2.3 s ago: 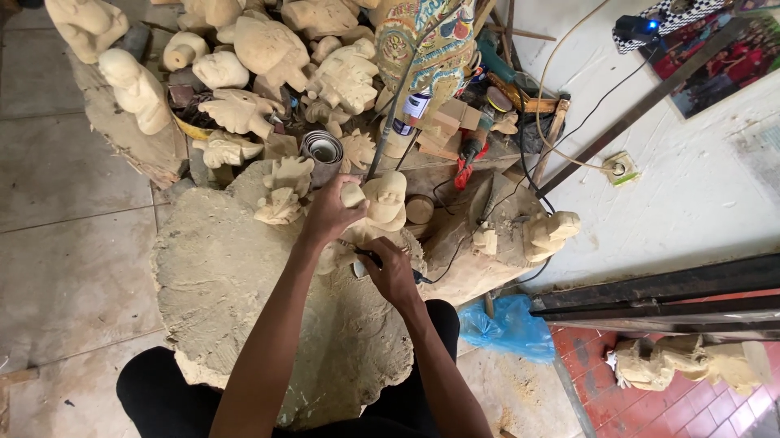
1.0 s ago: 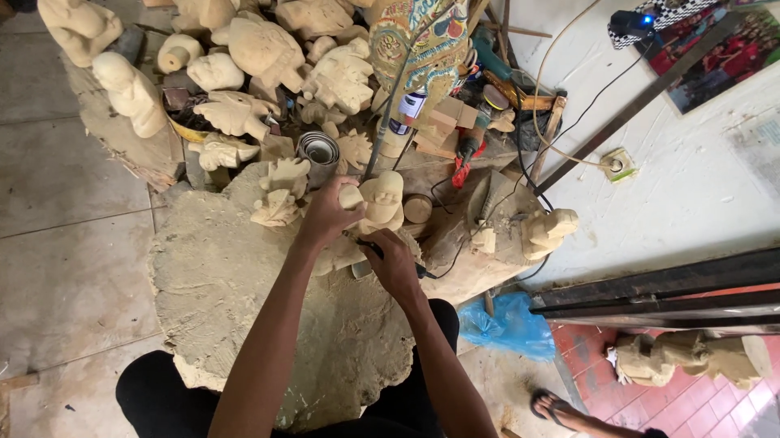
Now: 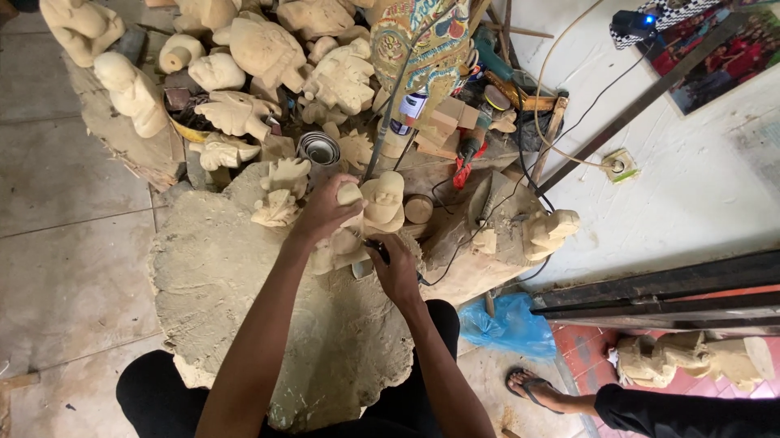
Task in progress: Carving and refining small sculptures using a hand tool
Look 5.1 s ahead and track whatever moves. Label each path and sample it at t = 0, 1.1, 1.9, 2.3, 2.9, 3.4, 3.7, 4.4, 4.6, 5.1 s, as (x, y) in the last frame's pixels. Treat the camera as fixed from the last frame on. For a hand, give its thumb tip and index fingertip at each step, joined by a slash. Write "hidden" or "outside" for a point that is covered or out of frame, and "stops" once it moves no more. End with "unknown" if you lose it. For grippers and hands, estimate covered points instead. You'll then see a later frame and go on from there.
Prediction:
left hand: (365, 201)/(356, 179) (354, 195)/(343, 169) (357, 200)/(347, 173) (357, 198)/(345, 170) (358, 198)/(347, 172) (355, 197)/(345, 170) (357, 197)/(346, 170) (353, 202)/(328, 174) (354, 202)/(327, 175) (365, 194)/(334, 170)

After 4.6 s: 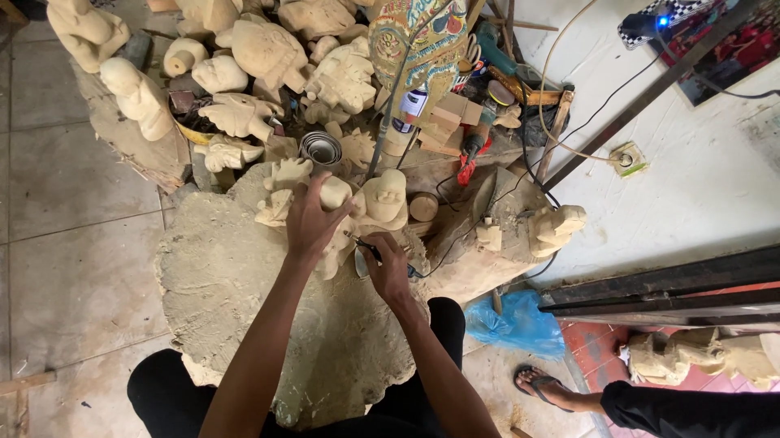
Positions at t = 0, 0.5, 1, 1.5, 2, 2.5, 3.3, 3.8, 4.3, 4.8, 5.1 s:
left hand: (355, 201)/(328, 175) (366, 193)/(335, 170) (366, 191)/(337, 169) (365, 189)/(335, 168) (364, 188)/(335, 167) (364, 189)/(334, 168) (363, 191)/(335, 171) (362, 190)/(334, 169) (345, 199)/(326, 177) (349, 214)/(324, 186) (348, 215)/(324, 188)

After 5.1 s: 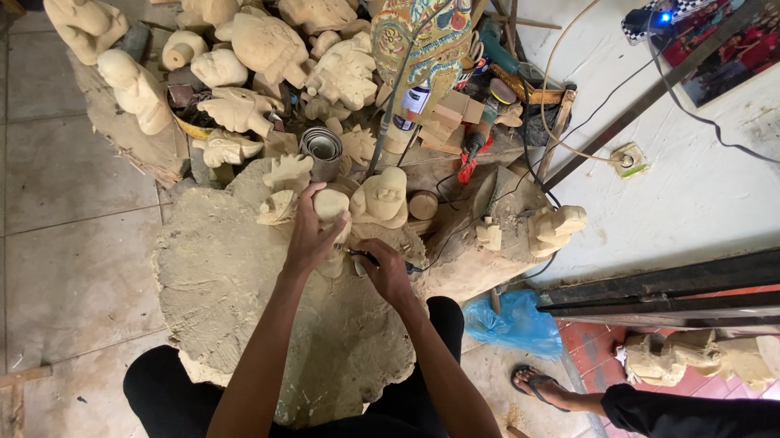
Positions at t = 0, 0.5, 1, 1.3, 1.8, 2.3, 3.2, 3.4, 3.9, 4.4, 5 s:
black corded rotary carving tool: (384, 262) (387, 257) (389, 264) (389, 262) (387, 258) (391, 265) (401, 261) (401, 260) (401, 259) (397, 261) (397, 254)
left hand: (349, 214)/(325, 186) (360, 221)/(339, 190) (365, 227)/(348, 196) (363, 224)/(347, 194) (365, 225)/(347, 194) (364, 223)/(346, 192) (364, 226)/(327, 199) (364, 228)/(330, 203) (360, 220)/(331, 195) (348, 230)/(335, 194) (351, 215)/(324, 190)
right hand: (354, 255)/(353, 245) (358, 256)/(356, 250) (358, 262)/(357, 255) (355, 261)/(354, 256) (352, 259)/(350, 254) (358, 265)/(358, 258) (378, 249)/(378, 242) (379, 251)/(379, 243) (378, 248)/(378, 241) (373, 250)/(374, 242) (369, 242)/(373, 237)

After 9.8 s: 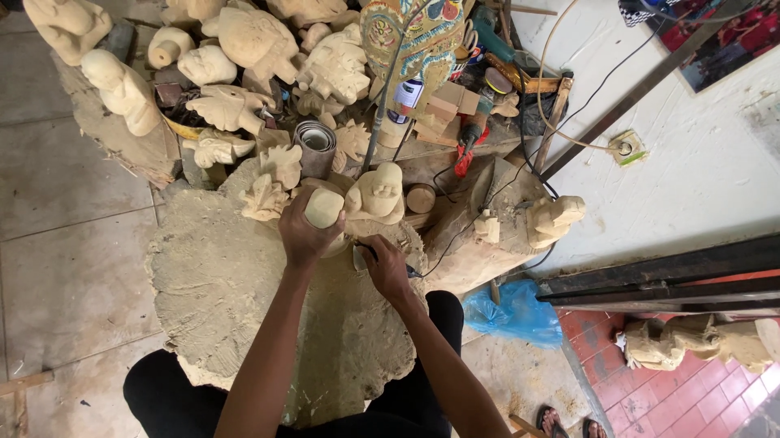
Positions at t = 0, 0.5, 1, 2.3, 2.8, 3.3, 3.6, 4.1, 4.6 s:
black corded rotary carving tool: (384, 259) (386, 256) (387, 256) (388, 252) (390, 243) (390, 247) stops
right hand: (358, 246)/(359, 243) (366, 237)/(367, 237) (365, 238)/(366, 239) (361, 240)/(367, 229) (361, 232)/(364, 230) (359, 233)/(364, 232) (362, 232)/(365, 235) stops

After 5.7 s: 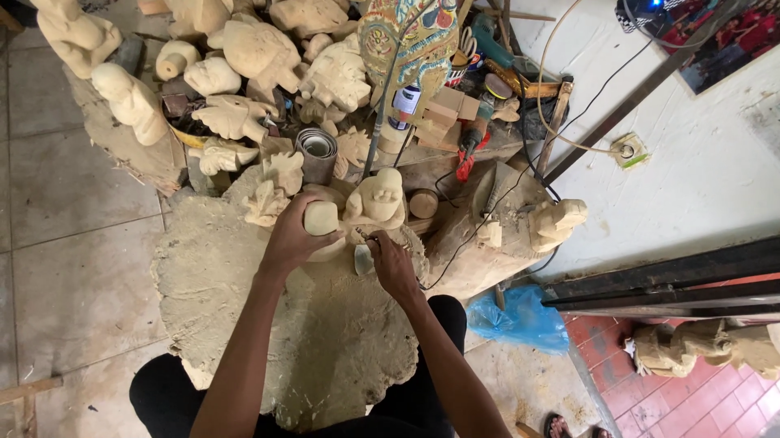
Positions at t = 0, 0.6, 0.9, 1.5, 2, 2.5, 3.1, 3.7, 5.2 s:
pale wooden figurine with a blank rounded head: (322, 225) (323, 243) stops
left hand: (350, 232)/(327, 192) (346, 250)/(318, 228) stops
right hand: (369, 241)/(369, 241) (365, 238)/(366, 234) (358, 235)/(360, 229) (355, 236)/(358, 230) (354, 237)/(358, 230) (353, 239)/(356, 233) (351, 242)/(354, 236) (355, 237)/(358, 231) (351, 244)/(354, 237)

